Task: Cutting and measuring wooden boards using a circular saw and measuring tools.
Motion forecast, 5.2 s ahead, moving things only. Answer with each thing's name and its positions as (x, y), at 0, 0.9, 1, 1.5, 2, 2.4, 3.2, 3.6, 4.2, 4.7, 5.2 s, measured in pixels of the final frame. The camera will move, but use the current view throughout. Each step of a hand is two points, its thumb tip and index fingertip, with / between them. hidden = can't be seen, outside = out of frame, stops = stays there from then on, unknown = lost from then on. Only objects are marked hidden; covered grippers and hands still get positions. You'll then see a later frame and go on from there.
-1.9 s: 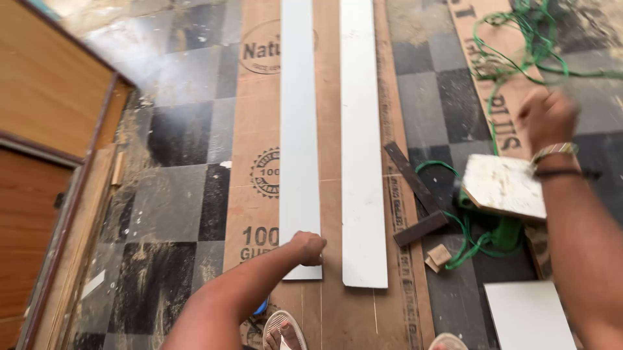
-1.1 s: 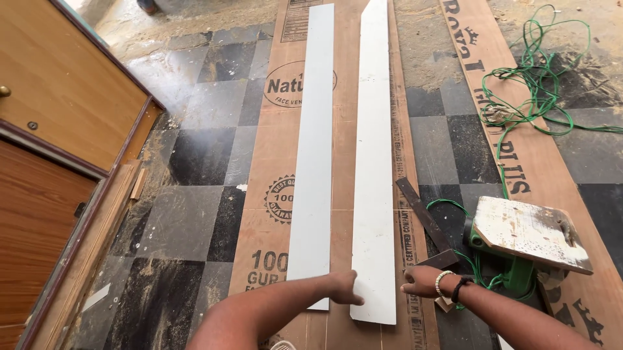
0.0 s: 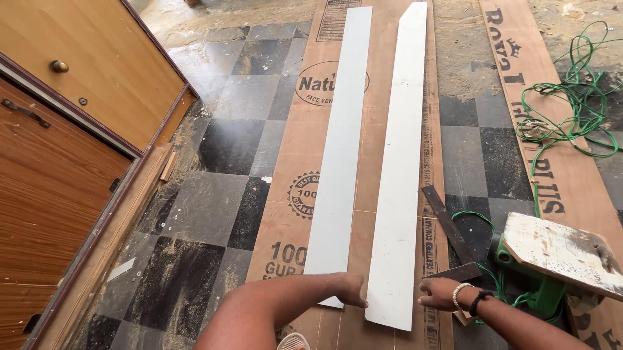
left hand: (365, 306)/(356, 284) (367, 307)/(356, 284) (368, 306)/(356, 284) (346, 305)/(342, 286) (348, 305)/(347, 285) (348, 305)/(346, 285) (354, 312)/(349, 290) (370, 314)/(360, 291) (381, 329)/(362, 326) (382, 327)/(367, 314) (385, 309)/(366, 316)
right hand: (420, 301)/(426, 293) (423, 303)/(428, 292) (421, 303)/(426, 291) (425, 306)/(430, 295) (424, 304)/(429, 292) (424, 303)/(429, 291) (424, 304)/(429, 292) (421, 305)/(425, 293) (405, 310)/(415, 320) (394, 306)/(408, 317) (396, 306)/(403, 316)

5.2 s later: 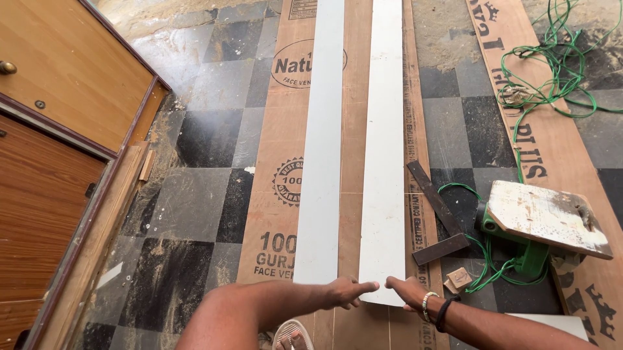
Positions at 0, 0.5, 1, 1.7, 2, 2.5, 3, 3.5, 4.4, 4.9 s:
long white board with angled tip: (386, 115) (377, 107) (388, 106) (330, 103) (311, 108) (319, 109) (319, 124) (321, 137) (318, 122) (318, 122)
small wooden spacer block: (459, 278) (459, 278) (459, 278) (459, 278) (459, 278) (459, 278) (459, 278) (459, 281) (357, 280) (392, 215)
small wooden spacer block: (451, 287) (451, 287) (451, 287) (451, 287) (451, 287) (451, 287) (451, 287) (452, 289) (356, 288) (400, 208)
left hand: (376, 289)/(359, 296) (357, 257)/(344, 268) (396, 267)/(377, 275) (326, 264)/(320, 263) (308, 260)/(300, 263) (313, 248)/(304, 248) (311, 238)/(276, 228) (339, 254)/(316, 232) (280, 309)/(272, 295) (334, 245)/(325, 232)
right hand: (387, 284)/(396, 292) (371, 278)/(378, 288) (399, 196)/(398, 207) (337, 202)/(338, 202) (316, 207)/(321, 210) (321, 200)/(327, 202) (359, 210)/(358, 209) (455, 272)/(467, 272) (365, 296)/(373, 297) (396, 206)/(389, 213)

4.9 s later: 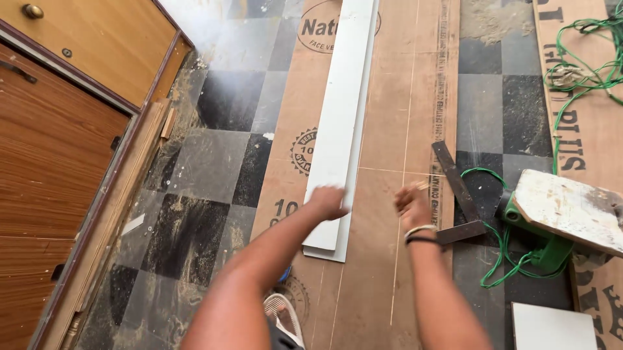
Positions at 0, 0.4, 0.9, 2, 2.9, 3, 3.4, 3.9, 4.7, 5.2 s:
long white board with angled tip: (344, 86) (338, 90) (333, 121) (330, 142) (331, 140) (332, 139) (330, 140) (335, 119) (339, 112) (335, 124)
small wooden spacer block: (409, 192) (362, 211) (352, 221) (339, 246) stops
left hand: (346, 216)/(338, 202) (326, 239)/(316, 215) (321, 231)/(299, 207) (320, 247)/(299, 221) (317, 248)/(295, 218) (316, 248)/(295, 217) (316, 248)/(295, 216) (316, 248)/(297, 218) (328, 220)/(319, 188) (317, 253)/(290, 226)
right hand: (415, 183)/(406, 190) (362, 206)/(360, 213) (354, 231)/(361, 213) (343, 258)/(344, 241) (341, 256)/(345, 242) stops

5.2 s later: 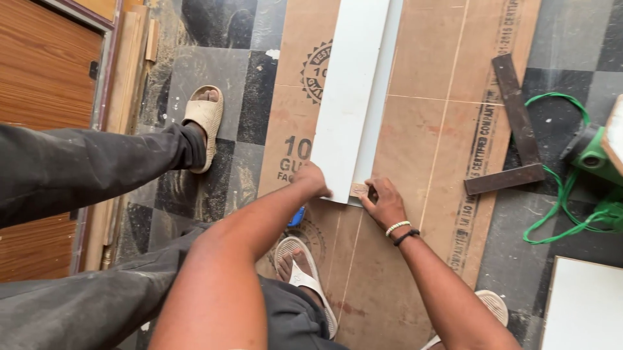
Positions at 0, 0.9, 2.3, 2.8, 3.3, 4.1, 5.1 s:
long white board with angled tip: (358, 34) (352, 45) hidden hidden outside outside (351, 36)
small wooden spacer block: (359, 191) (357, 188) hidden hidden (366, 178) (359, 186) (359, 189)

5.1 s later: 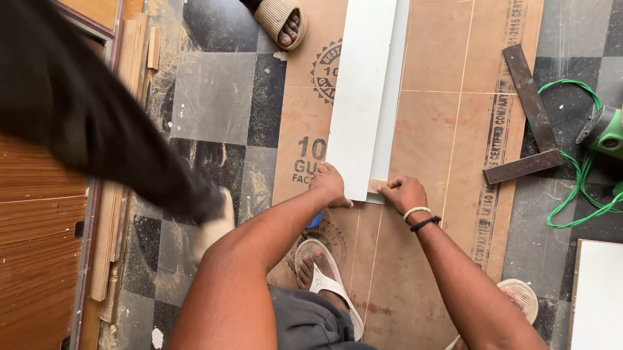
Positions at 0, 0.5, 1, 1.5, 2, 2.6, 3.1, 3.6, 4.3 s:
long white board with angled tip: (368, 31) (368, 32) (368, 36) (371, 12) outside (367, 10) outside outside outside
left hand: (353, 207)/(321, 160) (352, 206)/(321, 161) (356, 196)/(321, 164) (355, 194)/(323, 164) (352, 193)/(320, 162) (351, 199)/(324, 162) (353, 194)/(324, 161) stops

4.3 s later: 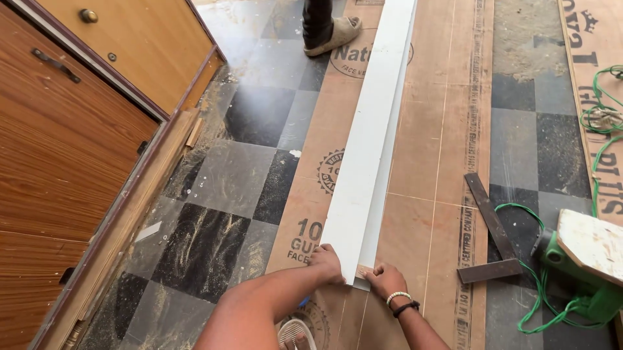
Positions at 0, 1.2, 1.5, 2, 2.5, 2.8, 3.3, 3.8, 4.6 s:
long white board with angled tip: (374, 105) (372, 115) (371, 119) (369, 142) (363, 162) (363, 165) (362, 172) (368, 152) (368, 149)
right hand: (365, 274)/(377, 279) (365, 274)/(377, 281) (366, 275)/(379, 281) (377, 278)/(378, 282) stops

